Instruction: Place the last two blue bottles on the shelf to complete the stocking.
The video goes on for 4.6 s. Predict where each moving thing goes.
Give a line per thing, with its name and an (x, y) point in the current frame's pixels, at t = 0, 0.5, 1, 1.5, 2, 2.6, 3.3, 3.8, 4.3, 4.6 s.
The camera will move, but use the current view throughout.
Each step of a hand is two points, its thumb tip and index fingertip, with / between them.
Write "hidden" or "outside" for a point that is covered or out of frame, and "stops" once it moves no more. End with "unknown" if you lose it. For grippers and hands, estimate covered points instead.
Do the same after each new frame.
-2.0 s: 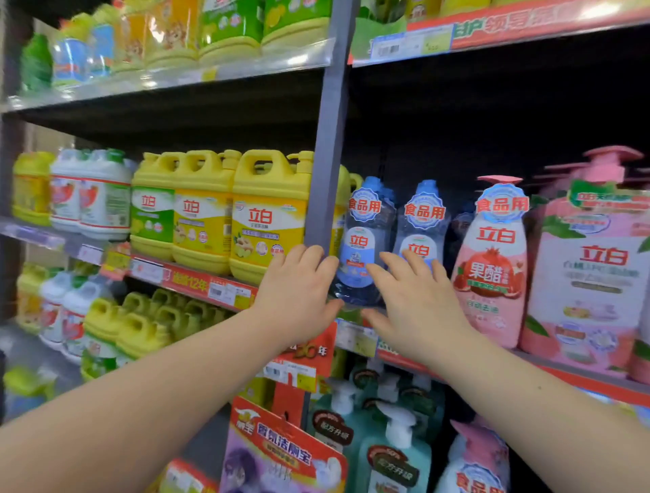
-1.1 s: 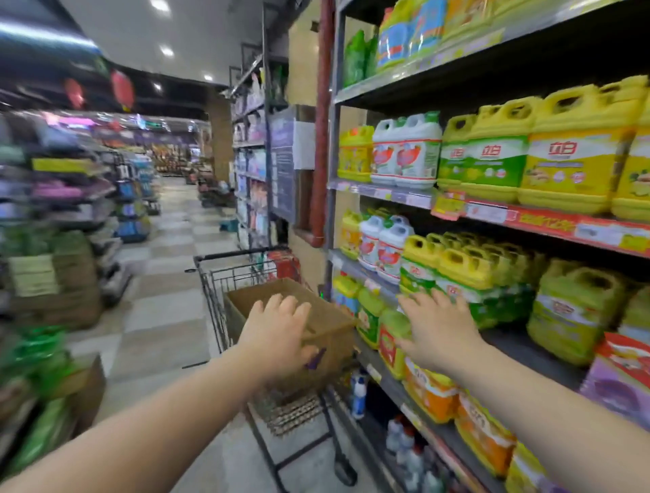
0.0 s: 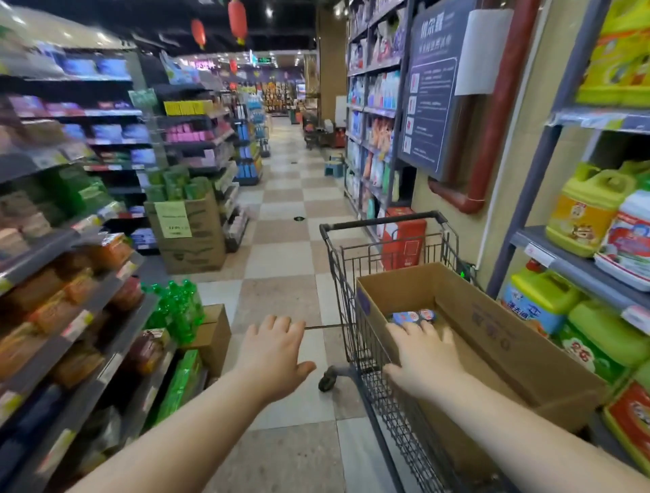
blue dish soap bottle: (405, 318) (405, 318) (405, 318) (405, 318) (412, 318) (408, 338) (410, 329) (464, 305) (574, 438) outside
blue dish soap bottle: hidden (401, 335) (401, 335) (401, 335) (401, 335) (404, 347) (425, 337) (475, 311) (552, 476) outside
left hand: (318, 356)/(305, 313) (335, 299)/(334, 275) (377, 288)/(382, 272) (403, 292)/(406, 281) (406, 318)/(411, 311) (412, 332)/(411, 327) (409, 323)/(412, 320) (456, 302)/(461, 293) (541, 427)/(570, 430) outside
right hand: (381, 357)/(387, 315) (385, 320)/(399, 296) (414, 317)/(434, 308) (424, 330)/(437, 330) (401, 340)/(413, 349) (399, 342)/(403, 361) (420, 339)/(426, 346) (471, 311)/(480, 322) (541, 467)/outside outside

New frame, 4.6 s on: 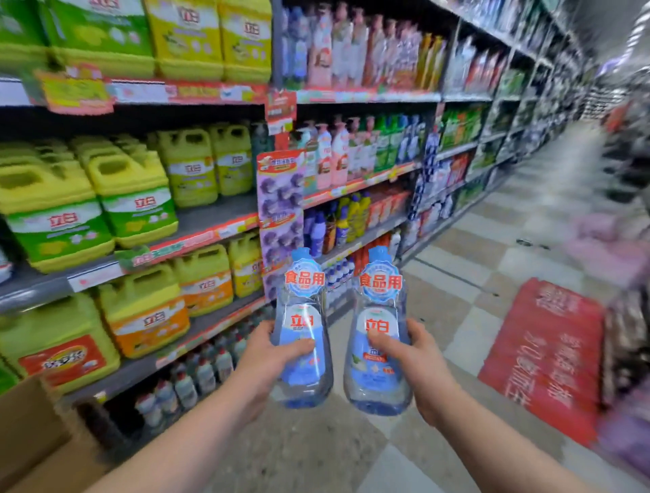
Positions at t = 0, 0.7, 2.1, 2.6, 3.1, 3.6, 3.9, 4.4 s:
blue dish soap bottle: (302, 331) (402, 202) (316, 113) (299, 79) stops
blue dish soap bottle: (378, 332) (459, 202) (353, 72) (316, 46) (313, 53) stops
left hand: (312, 348)/(298, 329) (408, 210)/(399, 199) (326, 121)/(318, 111) (315, 86)/(296, 78) stops
right hand: (366, 338)/(376, 326) (449, 205)/(454, 199) (348, 77)/(346, 70) (310, 49)/(312, 42) (308, 58)/(307, 46) (306, 81)/(307, 45) (305, 80)/(305, 47) (307, 69)/(307, 42)

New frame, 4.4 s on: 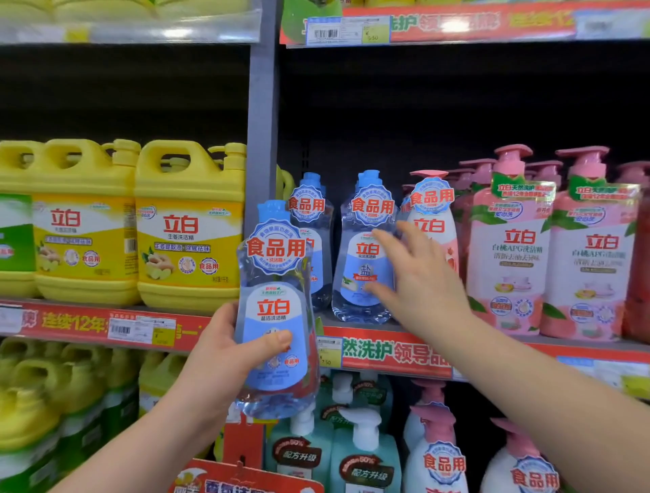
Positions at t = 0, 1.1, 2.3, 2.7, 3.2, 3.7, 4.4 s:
blue dish soap bottle: (275, 311) (302, 280) (300, 249) (299, 249) (303, 249) stops
left hand: (289, 342)/(276, 303) (315, 304)/(294, 277) (305, 298)/(270, 221) (295, 298)/(280, 226) (311, 293)/(278, 219) (313, 292)/(283, 218) (306, 282)/(273, 233)
right hand: (367, 282)/(376, 227) (370, 219)/(391, 158) (295, 235)/(318, 186) (356, 247)/(376, 187) (357, 271)/(399, 197) (361, 269)/(395, 200) (411, 243)/(433, 201)

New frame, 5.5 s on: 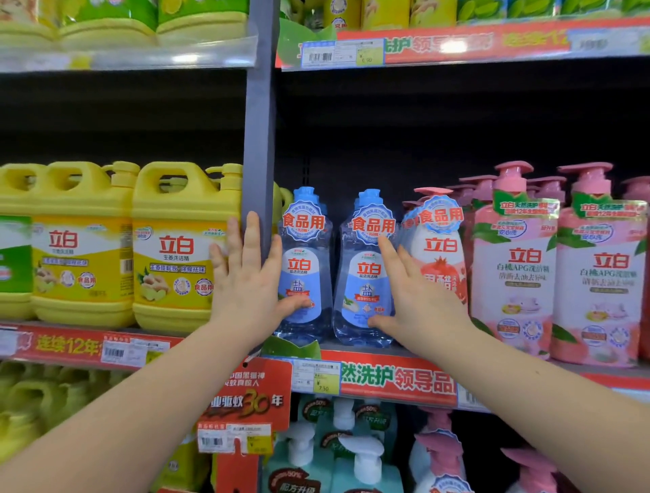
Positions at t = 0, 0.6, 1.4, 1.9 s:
left hand: (308, 295)/(272, 228) (304, 302)/(273, 238) (305, 300)/(275, 236) (296, 306)/(275, 236)
right hand: (365, 316)/(380, 233) (366, 323)/(378, 233) (367, 311)/(378, 233) (414, 325)/(431, 241)

